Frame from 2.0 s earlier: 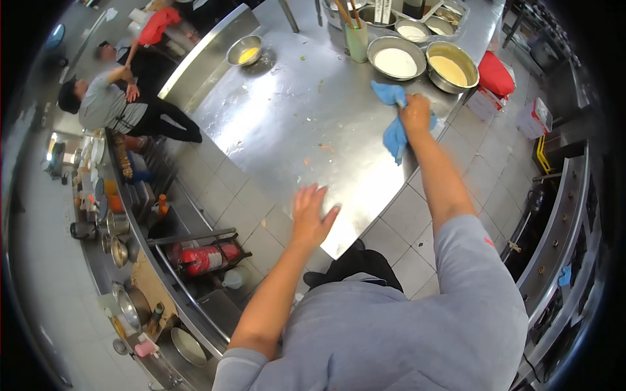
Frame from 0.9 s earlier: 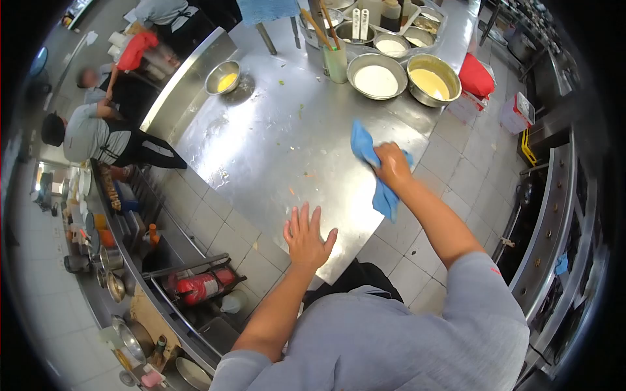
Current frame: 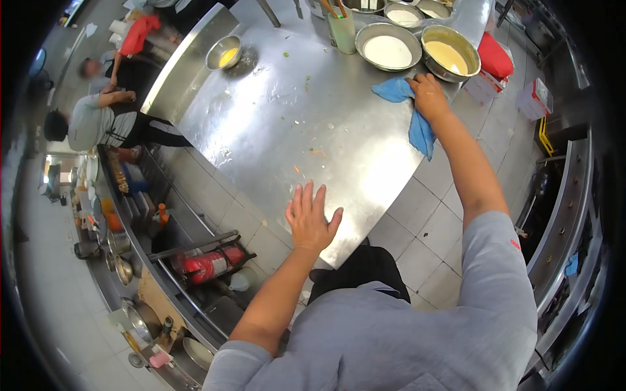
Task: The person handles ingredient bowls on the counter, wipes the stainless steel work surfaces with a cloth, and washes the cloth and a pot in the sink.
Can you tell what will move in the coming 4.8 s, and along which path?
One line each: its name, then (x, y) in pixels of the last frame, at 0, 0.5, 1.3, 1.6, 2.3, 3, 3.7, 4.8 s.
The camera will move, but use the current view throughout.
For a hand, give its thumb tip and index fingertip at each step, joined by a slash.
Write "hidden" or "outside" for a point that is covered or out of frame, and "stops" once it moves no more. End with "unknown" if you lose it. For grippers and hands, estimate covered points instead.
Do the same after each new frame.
blue cleaning cloth: (415, 110) (416, 110) (409, 113) (404, 108) (378, 158) (343, 229) (350, 221) (387, 123)
right hand: (417, 89)/(409, 79) (421, 91)/(411, 83) (408, 88)/(411, 78) (407, 77)/(413, 70) (379, 148)/(379, 125) (345, 239)/(346, 211) (358, 213)/(381, 217) (351, 103)/(379, 102)

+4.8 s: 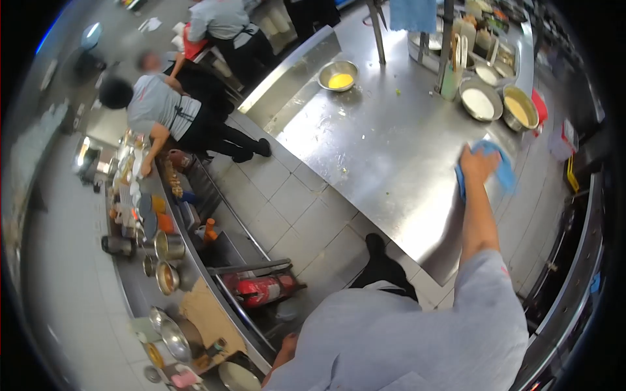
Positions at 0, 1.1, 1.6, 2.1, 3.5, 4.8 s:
blue cleaning cloth: (489, 162) (423, 226) (443, 278) (429, 199) (316, 90) (261, 128)
small steel bowl of egg yolk: (338, 76) (338, 76) (338, 76) (341, 76) (431, 110) (431, 110)
left hand: (304, 329)/(300, 328) (275, 204)/(275, 197) (296, 140)/(301, 133) (332, 79)/(334, 84) (260, 86)/(256, 80) (261, 86)/(256, 83)
right hand: (467, 144)/(482, 145) (420, 255)/(425, 233) (464, 274)/(478, 254) (427, 192)/(453, 181) (316, 96)/(315, 87) (256, 136)/(259, 128)

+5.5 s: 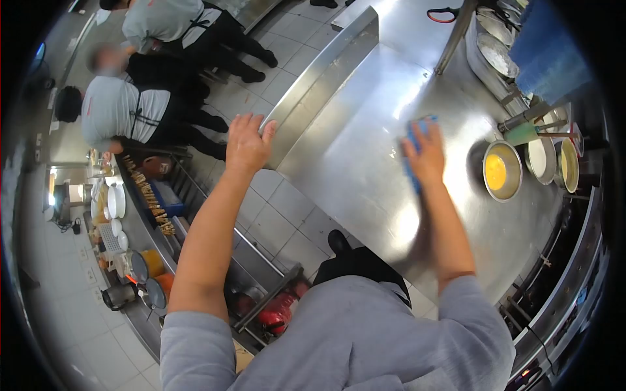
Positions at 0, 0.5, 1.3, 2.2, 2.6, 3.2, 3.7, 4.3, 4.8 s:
blue cleaning cloth: (415, 147) (398, 132) (278, 109) (327, 92) (295, 134) (396, 167) (392, 153) (388, 141) (386, 162)
left hand: (273, 122)/(260, 113) (271, 122)/(259, 116) (262, 119)/(258, 114) (260, 115)/(254, 108) (261, 116)/(253, 109) (264, 115)/(258, 114) (264, 117)/(259, 117) stops
right hand: (408, 142)/(412, 124) (408, 119)/(406, 116) (283, 95)/(305, 76) (328, 85)/(344, 65) (295, 138)/(310, 112) (407, 157)/(413, 129) (366, 169)/(376, 144) (390, 144)/(391, 133) (390, 156)/(390, 145)

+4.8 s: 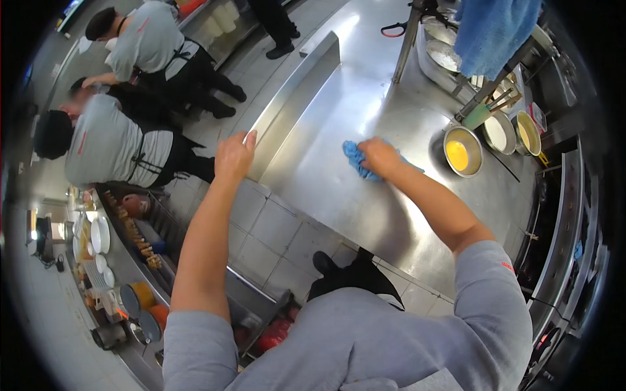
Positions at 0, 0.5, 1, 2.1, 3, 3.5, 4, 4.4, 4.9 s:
blue cleaning cloth: (362, 161) (366, 124) (478, 219) (465, 306) outside outside outside outside outside
left hand: (253, 132)/(245, 136) (255, 130)/(247, 134) (255, 129)/(246, 133) (257, 145)/(241, 130) outside outside outside outside outside
right hand: (364, 156)/(363, 146) (368, 121)/(372, 114) (476, 221)/(487, 220) (471, 322)/(478, 308) (368, 350)/(349, 348) (394, 358)/(384, 353) (414, 362)/(409, 355) outside/(365, 388) outside

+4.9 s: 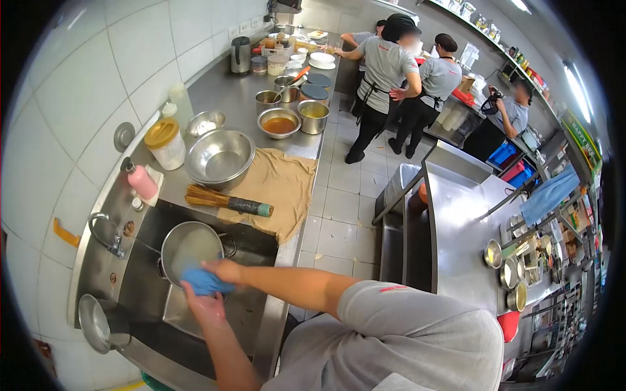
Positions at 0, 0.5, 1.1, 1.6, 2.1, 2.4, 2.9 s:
blue cleaning cloth: (205, 281) (213, 304) (179, 243) (186, 239) (195, 267) (202, 276) (193, 275)
left hand: (182, 280)/(195, 271) (197, 289)/(209, 281) (181, 245)/(173, 232) (188, 245)/(177, 233) (182, 250)/(183, 248) (200, 265)/(197, 264) (147, 263)/(144, 250)
right hand: (205, 253)/(203, 264) (198, 293)/(203, 290) (259, 286)/(263, 277) (265, 291)/(270, 285) (265, 288)/(269, 283) (265, 289)/(270, 283) (205, 258)/(202, 267)

